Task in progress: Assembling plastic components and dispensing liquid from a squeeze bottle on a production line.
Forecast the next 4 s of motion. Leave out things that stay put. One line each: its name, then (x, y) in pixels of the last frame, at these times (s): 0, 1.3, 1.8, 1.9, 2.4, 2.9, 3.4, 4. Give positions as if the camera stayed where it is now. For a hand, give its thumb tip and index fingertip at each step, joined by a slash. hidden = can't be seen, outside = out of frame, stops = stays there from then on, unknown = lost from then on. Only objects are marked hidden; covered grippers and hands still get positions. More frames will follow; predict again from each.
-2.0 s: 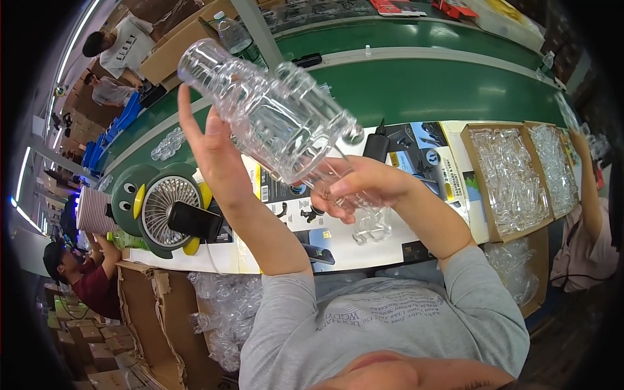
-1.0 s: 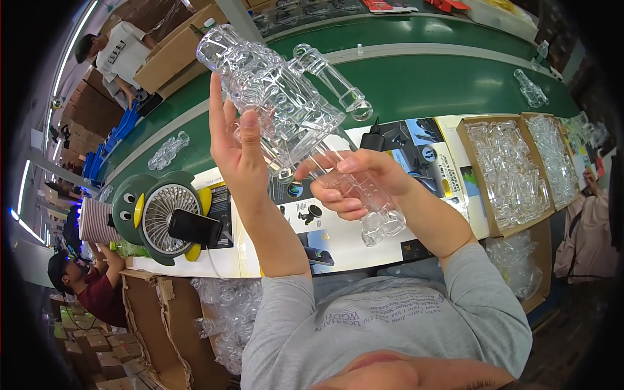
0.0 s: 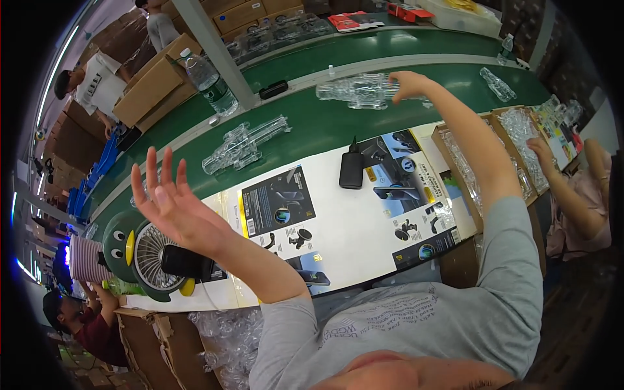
clear plastic nutcracker figure: (371, 91) (343, 112) stops
black squeeze bottle: (351, 169) (355, 181) (242, 245) (244, 243) (320, 187) (357, 161) (343, 259) (400, 169)
clear plastic legs piece: hidden hidden hidden hidden hidden hidden (215, 237) (309, 182)
left hand: (155, 187)/(138, 166) (227, 353)/(201, 337) (216, 350)/(215, 347) (233, 347)/(232, 344) (278, 355)/(276, 351) (255, 357)/(251, 349) (216, 278)/(199, 268) (310, 186)/(313, 166)
right hand: (398, 103)/(391, 82) (351, 174)/(337, 173) (294, 161)/(285, 127) (288, 160)/(277, 123) (341, 120)/(328, 98) (379, 102)/(359, 84) (333, 163)/(316, 136) (317, 173)/(312, 145)

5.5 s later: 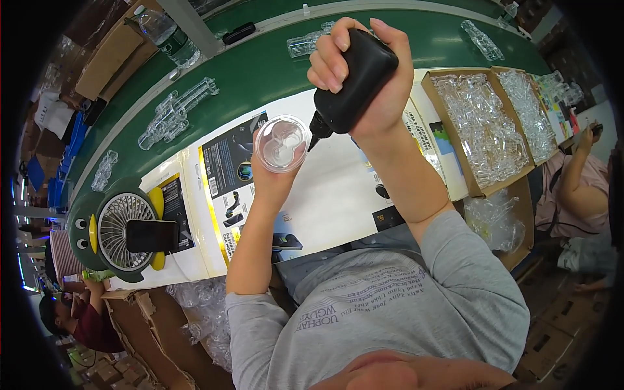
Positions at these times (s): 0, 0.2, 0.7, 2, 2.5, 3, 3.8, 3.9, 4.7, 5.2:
black squeeze bottle: (354, 81) (355, 80) (358, 75) (364, 64) (358, 67) (359, 67) (358, 69) (356, 70) (348, 79) (336, 92)
clear plastic legs piece: (283, 144) (283, 145) (284, 147) (291, 142) (283, 140) (284, 145) (294, 170) (295, 172) (306, 191) (315, 206)
left hand: (307, 147)/(283, 125) (306, 147)/(283, 126) (306, 148)/(283, 127) (304, 157)/(278, 125) (288, 151)/(267, 121) (277, 147)/(270, 124) (277, 164)/(288, 145) unknown
right hand: (381, 24)/(349, 48) (382, 22)/(351, 47) (387, 19)/(358, 41) (400, 8)/(372, 28) (392, 8)/(366, 27) (389, 8)/(364, 28) (382, 6)/(365, 25) (381, 6)/(364, 26) (368, 8)/(352, 36) (346, 13)/(330, 50)

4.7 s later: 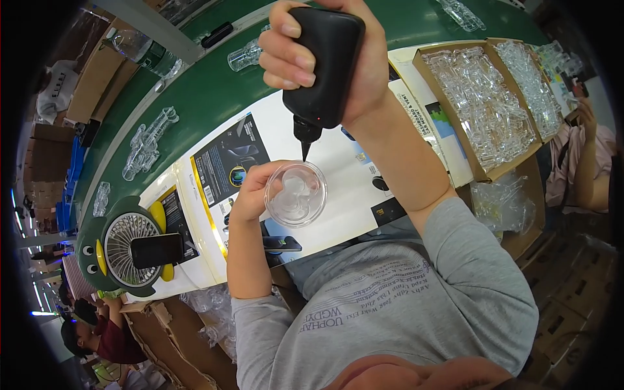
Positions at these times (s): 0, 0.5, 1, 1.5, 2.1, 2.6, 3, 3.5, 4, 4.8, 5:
black squeeze bottle: (323, 70) (309, 88) (314, 95) (354, 40) (329, 88) (334, 96) (337, 90) stops
clear plastic legs piece: (294, 194) (307, 208) (322, 207) (289, 170) (233, 134) (252, 137) (280, 132) (485, 11) (452, 3) (228, 109) (222, 164)
clear plastic torso with head and arms: (461, 14) (461, 14) (461, 14) (461, 14) (461, 14) (461, 14) (461, 14) (456, 11) (434, 4) (107, 139) (86, 199)
left hand: (280, 186)/(301, 166) (291, 194)/(311, 188) (306, 192)/(321, 187) (281, 153)/(307, 150) (216, 129)/(226, 110) (235, 129)/(250, 112) (271, 146)/(262, 114) (291, 129)/(288, 116) (289, 131)/(284, 120) (186, 77)/(214, 52) (151, 103)/(171, 81)
right hand: outside/(303, 26) outside/(277, 49) (286, 9)/(269, 62) outside/(323, 9) (332, 100)/(312, 100) (337, 128)/(312, 111) (299, 160)/(291, 131) outside/(471, 5) outside (261, 105)/(239, 82) (250, 146)/(221, 134)

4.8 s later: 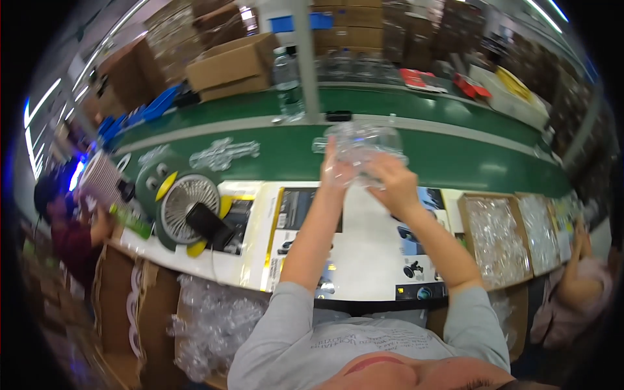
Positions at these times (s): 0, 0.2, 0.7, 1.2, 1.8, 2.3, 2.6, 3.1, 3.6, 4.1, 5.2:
clear plastic legs piece: (353, 175) (332, 204) (356, 208) (354, 215) (353, 215) (354, 243) (354, 241) (369, 220) (360, 205) (354, 209) (374, 211)
clear plastic torso with head and arms: (364, 144) (333, 153) (268, 168) (278, 179) (291, 184) (274, 249) (277, 238) (307, 204) (361, 159) (348, 160) (369, 132)
left hand: (333, 136)/(358, 135) (302, 132)/(321, 130) (216, 155)/(236, 123) (218, 167)/(239, 122) (220, 183)/(244, 126) (224, 296)/(211, 199) (212, 274)/(225, 188) (246, 211)/(263, 148) (380, 156)/(362, 134) (372, 162)/(351, 141) (315, 157)/(313, 141)
right hand: (371, 186)/(371, 166) (353, 206)/(347, 186) (371, 230)/(364, 220) (367, 233)/(363, 231) (357, 248)/(351, 213) (348, 250)/(347, 223) (351, 257)/(351, 227) (370, 239)/(369, 203) (344, 218)/(341, 192) (335, 222)/(334, 195) (373, 187)/(352, 177)

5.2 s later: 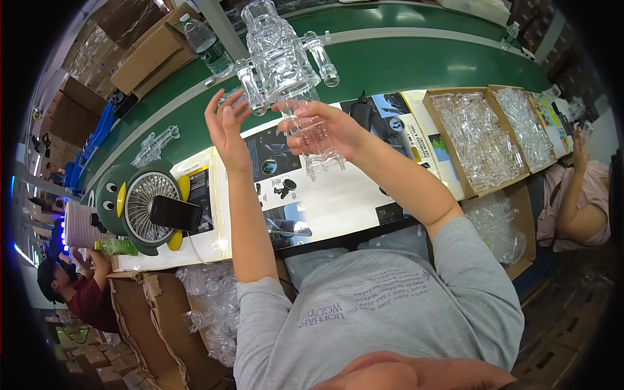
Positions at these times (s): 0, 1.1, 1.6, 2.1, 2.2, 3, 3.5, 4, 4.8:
clear plastic legs piece: (312, 136) (360, 48) (371, 90) (343, 151) (338, 143) (322, 239) (326, 241) (312, 230) (317, 223)
clear plastic torso with head and arms: (280, 57) (315, 26) (314, 88) (270, 174) (272, 169) (241, 281) (246, 278) (237, 228) (234, 214)
left hand: (226, 107)/(223, 91) (271, 137)/(271, 134) (264, 134)/(268, 120) (234, 202)/(233, 165) (237, 193)/(236, 161) (202, 334)/(157, 280) (203, 326)/(165, 273) (183, 252)/(175, 206) (197, 201)/(184, 166)
right hand: (298, 111)/(276, 110) (355, 60)/(359, 40) (370, 97)/(366, 72) (358, 139)/(345, 121) (353, 136)/(339, 119) (332, 245)/(323, 228) (343, 242)/(329, 224) (341, 220)/(326, 197) (321, 251)/(306, 209)

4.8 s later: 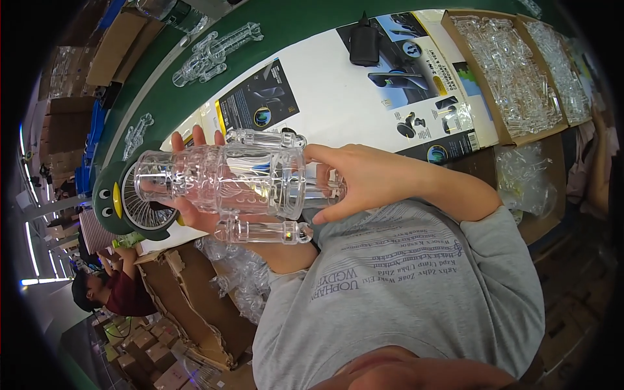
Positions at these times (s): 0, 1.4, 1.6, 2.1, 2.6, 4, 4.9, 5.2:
clear plastic legs piece: (322, 181) (390, 55) outside outside outside stops
clear plastic torso with head and arms: (229, 181) outside outside outside outside stops
clear plastic bag with parts: hidden hidden hidden hidden hidden (268, 248) (274, 260) (258, 265)
left hand: (169, 199)/(155, 154) (229, 168)/(210, 157) (249, 178)/(230, 169) (265, 179)/(256, 172) (255, 197)/(251, 195) (245, 252)/(247, 255) (269, 252)/(270, 252) (230, 273)/(228, 272)
right hand: (327, 221)/(307, 167) (381, 72)/(375, 44) (424, 1)/outside outside (403, 9)/outside (296, 228)/(293, 226) (276, 249)/(269, 243) (278, 252)/(271, 252)

